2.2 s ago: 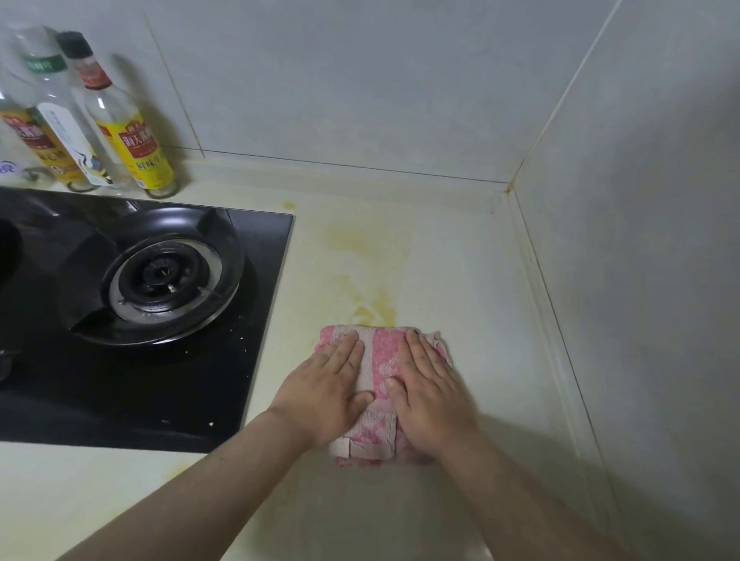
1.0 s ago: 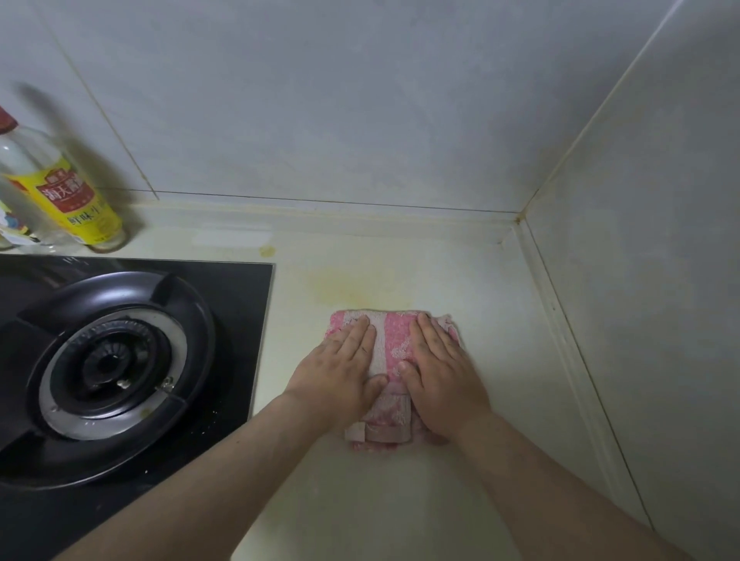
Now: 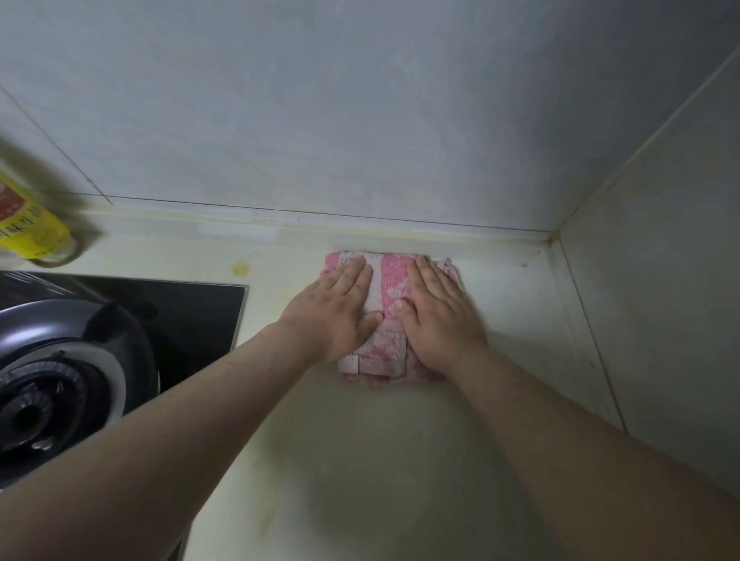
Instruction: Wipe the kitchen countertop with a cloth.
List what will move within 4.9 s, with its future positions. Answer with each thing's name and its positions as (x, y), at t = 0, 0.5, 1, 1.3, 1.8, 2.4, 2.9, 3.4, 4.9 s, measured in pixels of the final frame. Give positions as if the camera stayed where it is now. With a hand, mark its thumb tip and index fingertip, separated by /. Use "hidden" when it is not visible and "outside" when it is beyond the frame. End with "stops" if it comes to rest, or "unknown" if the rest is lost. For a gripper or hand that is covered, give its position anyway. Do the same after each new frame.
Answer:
pink and white cloth: (391, 316) (390, 308) (377, 341) (362, 376) (327, 433) (299, 460) (300, 413) (308, 352) (308, 303)
left hand: (380, 308)/(367, 259) (380, 302)/(366, 254) (370, 342)/(352, 286) (348, 386)/(338, 312) (313, 451)/(307, 360) (285, 467)/(275, 385) (284, 411)/(273, 341) (296, 353)/(284, 291) (239, 428)/(241, 370)
right hand: (402, 299)/(412, 259) (398, 291)/(411, 253) (385, 322)/(400, 279) (375, 361)/(387, 306) (340, 417)/(360, 349) (308, 444)/(333, 381) (305, 398)/(325, 335) (316, 331)/(331, 285) (272, 313)/(279, 257)

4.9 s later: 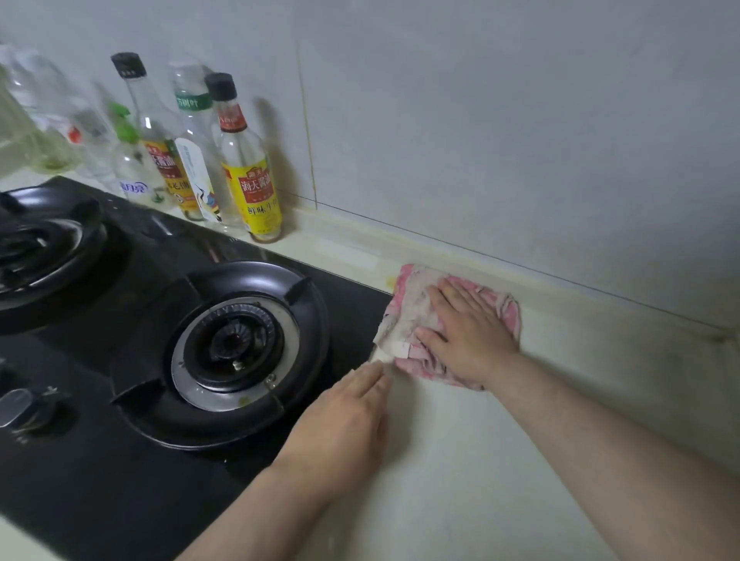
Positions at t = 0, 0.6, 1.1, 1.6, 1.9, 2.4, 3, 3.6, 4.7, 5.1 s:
pink and white cloth: (447, 325) (412, 306) (386, 294) (350, 274) (338, 268) (400, 300) (469, 347) (446, 349) (408, 454) (397, 489)
left hand: (384, 406)/(394, 358) (386, 366)/(358, 323) (397, 375)/(359, 326) (395, 378)/(355, 328) (398, 380)/(358, 328) (393, 376)/(359, 326) (399, 378)/(374, 338) (262, 439)/(270, 422) (244, 438)/(264, 412) (205, 557)/(230, 529)
right hand: (417, 323)/(431, 279) (372, 296)/(383, 264) (346, 291)/(356, 258) (310, 270)/(317, 243) (299, 268)/(305, 241) (372, 297)/(377, 264) (433, 345)/(447, 305) (389, 355)/(418, 304) (354, 440)/(375, 381) (344, 467)/(363, 408)

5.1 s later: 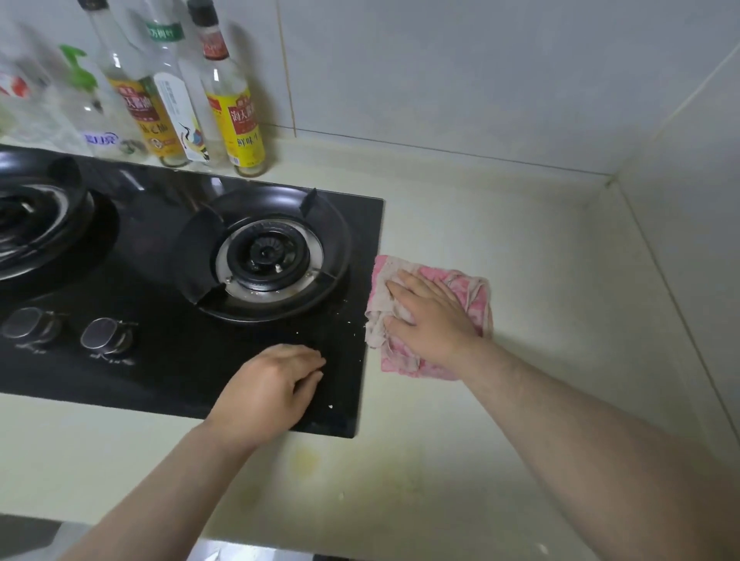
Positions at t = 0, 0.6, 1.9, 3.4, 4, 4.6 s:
pink and white cloth: (428, 317) (418, 330) (398, 426) (442, 457) (452, 550) (443, 483)
left hand: (318, 376)/(324, 365) (247, 317)/(245, 289) (259, 317)/(266, 320) (333, 380)/(332, 342) stops
right hand: (388, 313)/(388, 276) (407, 302)/(398, 279) (373, 442)/(350, 421) (388, 448)/(397, 387) (394, 555)/(399, 468) (387, 478)/(397, 406)

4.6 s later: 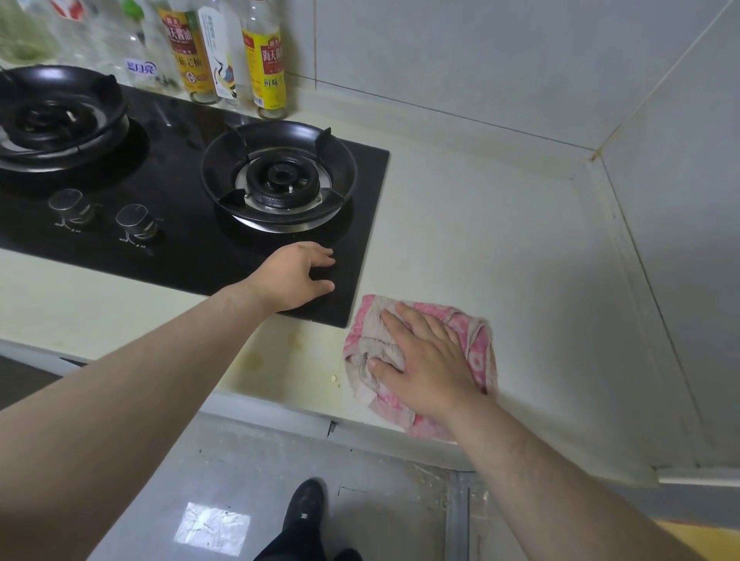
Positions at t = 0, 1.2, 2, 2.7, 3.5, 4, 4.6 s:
pink and white cloth: (420, 364) (418, 337) (422, 351) (354, 372) (314, 381) (247, 365) (217, 352)
left hand: (330, 283)/(334, 254) (332, 280)/(335, 252) (318, 431)/(275, 399) (259, 471)/(252, 442) (205, 422)/(195, 402) (193, 420)/(208, 391) (129, 376)/(128, 364)
right hand: (372, 355)/(386, 304) (374, 333)/(383, 289) (376, 361)/(368, 310) (306, 416)/(293, 334) (291, 431)/(281, 335) (204, 426)/(192, 317) (164, 387)/(154, 305)

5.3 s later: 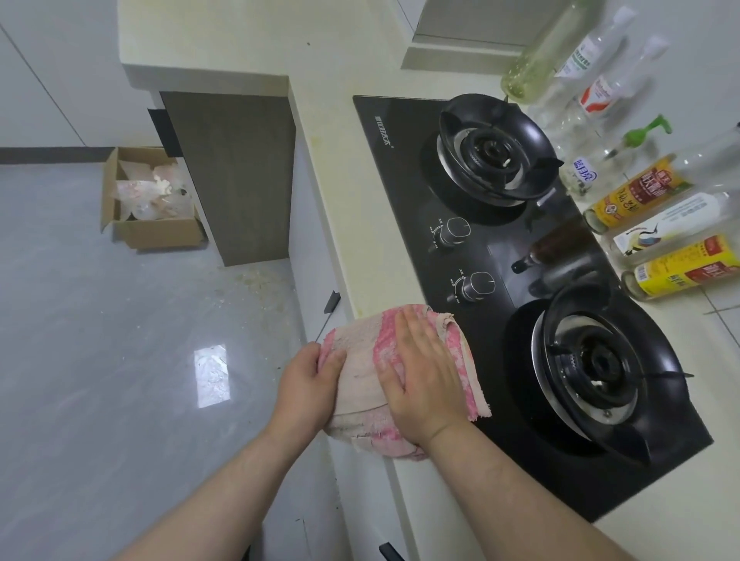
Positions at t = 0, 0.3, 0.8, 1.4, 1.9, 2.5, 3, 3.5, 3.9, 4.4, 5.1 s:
pink and white cloth: (399, 379) (394, 353) (376, 312) (370, 286) (363, 259) (353, 227) (349, 210) (340, 175) (328, 137) (320, 114) (314, 81)
left hand: (337, 346)/(329, 367) (326, 315)/(325, 338) (308, 277)/(312, 297) (304, 251)/(309, 269) (299, 228)/(304, 247) (293, 199)/(298, 219) (290, 182)/(296, 199) (282, 146)/(281, 169) (270, 111)/(271, 132) (263, 87)/(262, 108) (267, 41)/(259, 58)
right hand: (385, 357)/(398, 306) (376, 334)/(390, 285) (364, 291)/(378, 248) (356, 266)/(370, 225) (348, 239)/(363, 201) (339, 206)/(353, 173) (334, 190)/(347, 158) (324, 152)/(337, 122) (314, 115)/(325, 91) (307, 96)/(319, 77) (303, 64)/(321, 54)

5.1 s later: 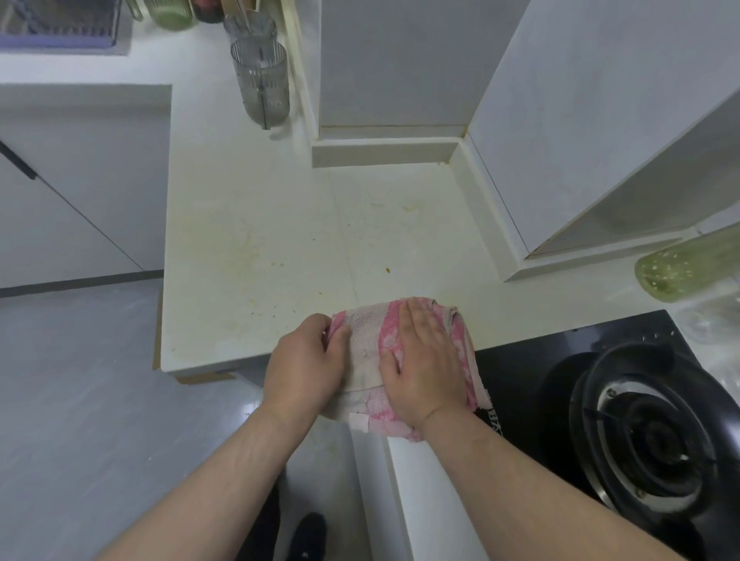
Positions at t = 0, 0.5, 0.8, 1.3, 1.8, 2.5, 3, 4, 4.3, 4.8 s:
pink and white cloth: (402, 367) (401, 342) (403, 305) (420, 293) (431, 307) (516, 313) (489, 315) (474, 313) (400, 316) (425, 289)
left hand: (341, 320)/(330, 344) (348, 280)/(337, 295) (357, 250)/(350, 259) (399, 284)/(417, 286) (454, 337)/(459, 318) (553, 348)/(572, 317) (519, 350)/(536, 326) (507, 347)/(517, 319) (430, 353)/(436, 322) (465, 280)/(443, 243)
right hand: (388, 346)/(405, 299) (387, 322)/(410, 280) (397, 280)/(428, 250) (432, 274)/(465, 262) (508, 369)/(540, 348) (538, 396)/(557, 379) (521, 396)/(554, 380) (520, 394)/(554, 379) (520, 391)/(559, 377) (501, 317)/(531, 296)

